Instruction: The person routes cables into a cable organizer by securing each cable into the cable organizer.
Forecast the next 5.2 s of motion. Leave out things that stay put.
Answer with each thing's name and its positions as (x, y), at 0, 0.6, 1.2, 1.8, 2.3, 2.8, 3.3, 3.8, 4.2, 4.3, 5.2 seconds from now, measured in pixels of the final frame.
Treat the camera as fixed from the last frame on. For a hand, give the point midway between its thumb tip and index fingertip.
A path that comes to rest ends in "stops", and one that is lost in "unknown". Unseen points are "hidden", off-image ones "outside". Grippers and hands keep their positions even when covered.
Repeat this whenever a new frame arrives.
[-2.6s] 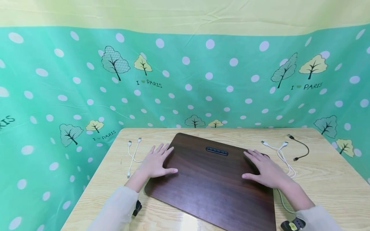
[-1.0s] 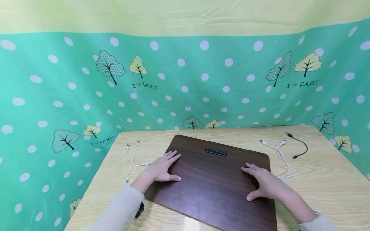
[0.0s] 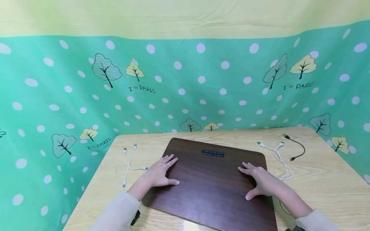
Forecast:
dark wooden board with cable organizer: (211, 184) (211, 183) (209, 183) (208, 178) stops
right hand: (240, 185) (240, 186) (238, 183) (237, 175) (237, 173) stops

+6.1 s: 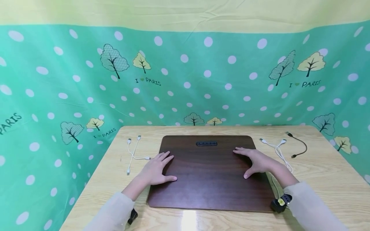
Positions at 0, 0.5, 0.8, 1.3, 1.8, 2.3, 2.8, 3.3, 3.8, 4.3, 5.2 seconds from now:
short white USB cable: (134, 153) (134, 153) (134, 153) (134, 153) (134, 153) (134, 153) (134, 156) (136, 154) (135, 155) (138, 158) (149, 158)
left hand: (172, 168) (166, 161) (158, 154) (145, 145) (140, 142) (136, 141) (134, 142) (135, 143) (135, 145) (136, 146) (148, 145)
right hand: (237, 165) (236, 163) (231, 162) (224, 162) (217, 161) (209, 162) (205, 163) (201, 164) (194, 166) (190, 165) (179, 166)

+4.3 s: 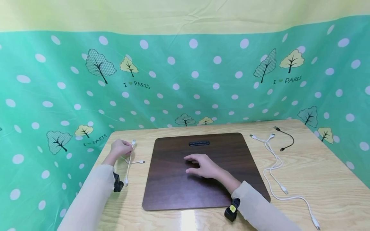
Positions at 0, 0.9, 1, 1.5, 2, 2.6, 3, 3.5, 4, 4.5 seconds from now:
short white USB cable: (129, 162) (141, 160) (142, 158) (153, 156) (161, 156) (170, 155) (175, 157) (178, 157) (183, 155) (187, 152)
left hand: (128, 150) (139, 148) (141, 147) (151, 142) (157, 140) (166, 140) (169, 141) (175, 140) (180, 139) (185, 136)
right hand: (182, 166) (172, 167) (171, 168) (167, 168) (164, 169) (166, 166) (171, 168) (178, 169) (183, 168) (187, 166)

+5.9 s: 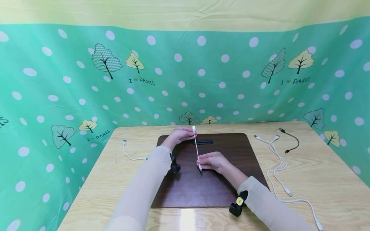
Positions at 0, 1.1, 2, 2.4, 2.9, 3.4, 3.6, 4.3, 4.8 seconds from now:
short white USB cable: (197, 150) (197, 151) (197, 153) (197, 155) (199, 157) stops
left hand: (193, 133) (194, 135) (195, 137) (194, 137) (194, 138) (192, 137) (190, 135) (165, 132) (142, 134)
right hand: (196, 161) (196, 164) (194, 166) (195, 167) (195, 166) (196, 162) (197, 160) (195, 157) (190, 156)

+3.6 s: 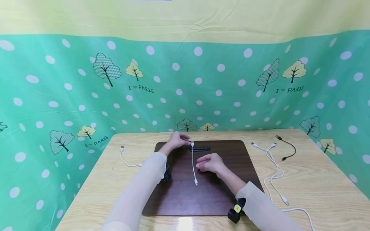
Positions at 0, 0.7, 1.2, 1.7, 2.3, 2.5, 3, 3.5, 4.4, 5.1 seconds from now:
short white USB cable: (127, 164) (127, 164) (127, 164) (127, 164) (130, 165) (129, 166) (132, 166) (137, 163) (145, 158) (159, 153)
left hand: (188, 141) (163, 138) (140, 139) (126, 144) (117, 156) (117, 155) (121, 154) (130, 148) (148, 138) (157, 135)
right hand: (194, 166) (192, 163) (187, 162) (181, 162) (174, 164) (172, 164) (168, 165) (164, 166) (157, 166) (155, 164)

